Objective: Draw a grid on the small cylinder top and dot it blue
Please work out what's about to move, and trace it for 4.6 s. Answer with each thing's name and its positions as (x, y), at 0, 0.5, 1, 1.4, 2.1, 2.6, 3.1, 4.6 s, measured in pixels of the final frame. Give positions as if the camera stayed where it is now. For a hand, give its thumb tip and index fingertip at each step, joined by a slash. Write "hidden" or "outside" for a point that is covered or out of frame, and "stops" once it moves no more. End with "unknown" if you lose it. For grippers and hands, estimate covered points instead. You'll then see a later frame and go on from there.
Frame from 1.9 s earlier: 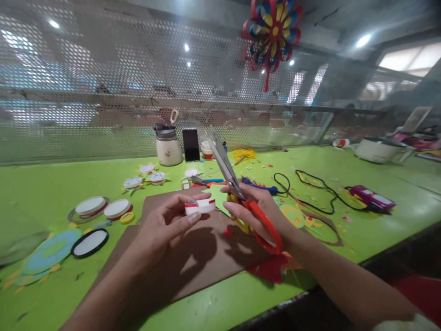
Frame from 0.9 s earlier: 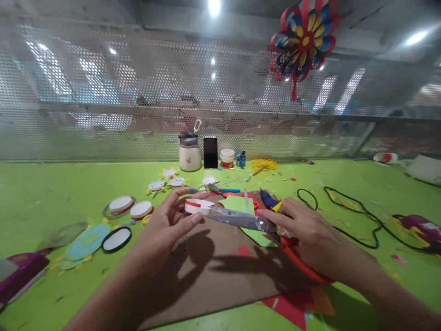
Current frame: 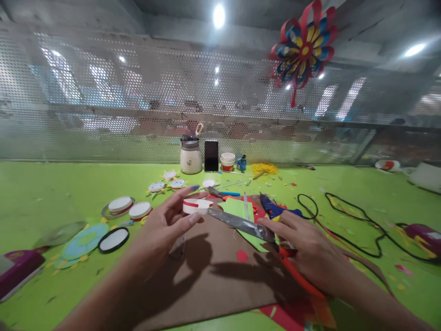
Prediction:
short white paper cylinder with red trim: (197, 207) (197, 208) (199, 208) (200, 209) (199, 207) (199, 207) (201, 209) (208, 212)
large scissors with red and yellow handles: (269, 237) (270, 239) (272, 238) (271, 239) (269, 236) (267, 237) (269, 238) (277, 250)
left hand: (203, 210)/(197, 189) (202, 212)/(204, 197) (201, 214)/(199, 191) (205, 215)/(204, 199) (205, 212)/(195, 194) (207, 211)/(197, 193) (206, 213)/(207, 201) (205, 218)/(212, 202)
right hand: (277, 239)/(259, 225) (279, 242)/(258, 228) (281, 242)/(261, 226) (287, 241)/(263, 229) (285, 240)/(260, 225) (285, 240)/(259, 226) (290, 244)/(262, 229) (296, 246)/(266, 243)

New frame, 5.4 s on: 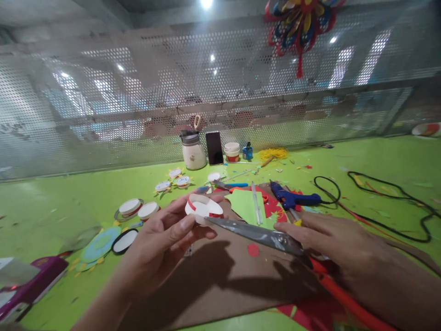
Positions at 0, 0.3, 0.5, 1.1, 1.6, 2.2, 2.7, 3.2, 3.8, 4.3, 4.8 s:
left hand: (196, 217)/(203, 195) (196, 217)/(203, 194) (197, 216)/(203, 195) (198, 215)/(205, 197) (203, 214)/(208, 196) (203, 214)/(210, 198) (207, 212)/(215, 200) (209, 213)/(215, 201) (211, 215)/(220, 202) stops
right hand: (320, 245)/(280, 243) (317, 244)/(277, 237) (312, 247)/(274, 235) (316, 248)/(278, 238) (316, 248)/(277, 234) (313, 243)/(276, 231) (316, 242)/(277, 232) (316, 243)/(280, 232) (312, 248)/(276, 231) (313, 246)/(278, 231) (319, 242)/(285, 240)

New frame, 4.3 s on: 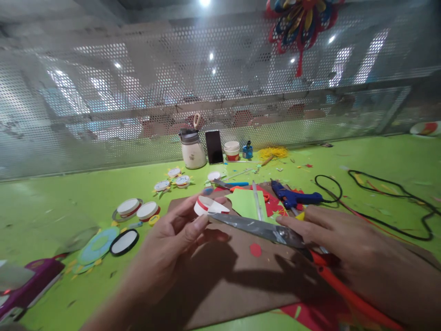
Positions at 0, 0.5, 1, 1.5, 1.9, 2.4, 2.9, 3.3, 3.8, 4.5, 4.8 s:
large scissors with red and yellow handles: (295, 240) (295, 240) (294, 240) (293, 239) (295, 239) (296, 241) (295, 237) (294, 218) (278, 223) (263, 234) (267, 237)
left hand: (212, 214)/(220, 200) (212, 213)/(220, 201) (212, 213)/(217, 199) (212, 213)/(218, 200) (215, 214)/(220, 200) (217, 213)/(223, 204) (215, 213)/(217, 201) (212, 208)/(214, 204) (209, 215)/(210, 199) (203, 216)/(197, 202) (206, 221)/(211, 197)
right hand: (316, 246)/(281, 230) (323, 241)/(288, 240) (324, 243)/(288, 242) (326, 244)/(288, 242) (326, 244)/(288, 240) (309, 247)/(282, 237) (325, 242)/(291, 237) (314, 226)/(283, 213) (292, 231)/(273, 220) (277, 252)/(260, 228) (271, 241)/(252, 215)

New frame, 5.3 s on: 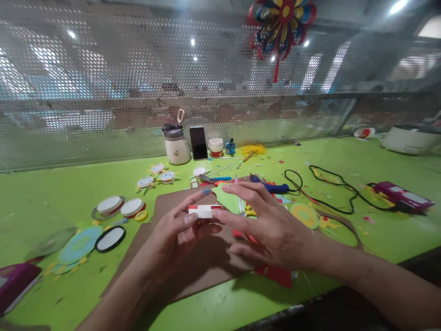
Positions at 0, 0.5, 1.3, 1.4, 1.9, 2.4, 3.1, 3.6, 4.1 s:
short white paper cylinder with red trim: (205, 211) (204, 213) (178, 200) (174, 199) (181, 202) (205, 212) (208, 208) (220, 220) (226, 211)
large scissors with red and yellow handles: (247, 221) (247, 221) (244, 223) (245, 223) (258, 200) (237, 185) (245, 187) (240, 194) (235, 197)
left hand: (197, 212)/(205, 194) (198, 219)/(214, 197) (175, 212)/(176, 173) (173, 212)/(175, 173) (175, 204)/(186, 175) (201, 212)/(214, 192) (221, 221)/(211, 184) (229, 235)/(218, 193) (220, 217)/(227, 200)
right hand: (230, 246)/(216, 215) (222, 243)/(204, 220) (265, 240)/(241, 216) (263, 237)/(241, 215) (250, 217)/(242, 199) (218, 222)/(216, 189) (225, 210)/(228, 182) (228, 216)/(225, 194) (242, 209)/(224, 188)

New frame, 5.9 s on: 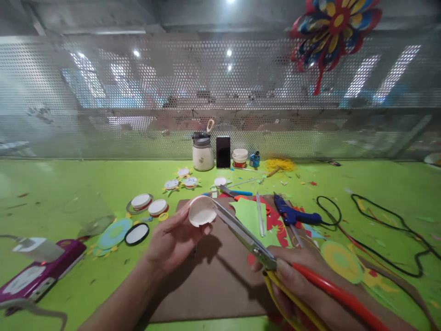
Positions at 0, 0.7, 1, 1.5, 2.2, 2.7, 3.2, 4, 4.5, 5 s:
left hand: (194, 205)/(201, 200) (194, 204)/(203, 201) (193, 207)/(204, 199) (197, 211)/(206, 200) (198, 214)/(205, 200) (198, 214)/(206, 200) (198, 213)/(204, 199) (201, 215)/(207, 197) (199, 214)/(204, 195) (197, 212)/(204, 200)

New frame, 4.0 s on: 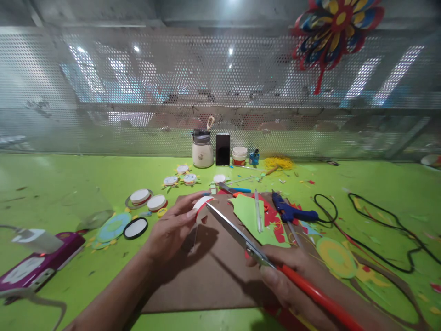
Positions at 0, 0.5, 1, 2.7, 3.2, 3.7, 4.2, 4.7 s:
short white paper cylinder with red trim: (203, 208) (202, 207) (200, 209) (201, 210) (192, 210) (142, 275) (163, 265) (172, 257)
large scissors with red and yellow handles: (261, 257) (261, 258) (262, 256) (262, 259) (267, 263) (276, 280) (285, 300) (278, 302)
left hand: (199, 209)/(205, 192) (198, 209)/(202, 191) (195, 207)/(202, 195) (199, 211)/(204, 196) (189, 218)/(197, 191) (150, 313)/(127, 217) (151, 311)/(150, 199) (167, 291)/(163, 190)
right hand: (250, 270)/(250, 287) (254, 275)/(247, 276) (252, 271)/(247, 270) (257, 273)/(254, 287) (267, 303)/(249, 276) unknown

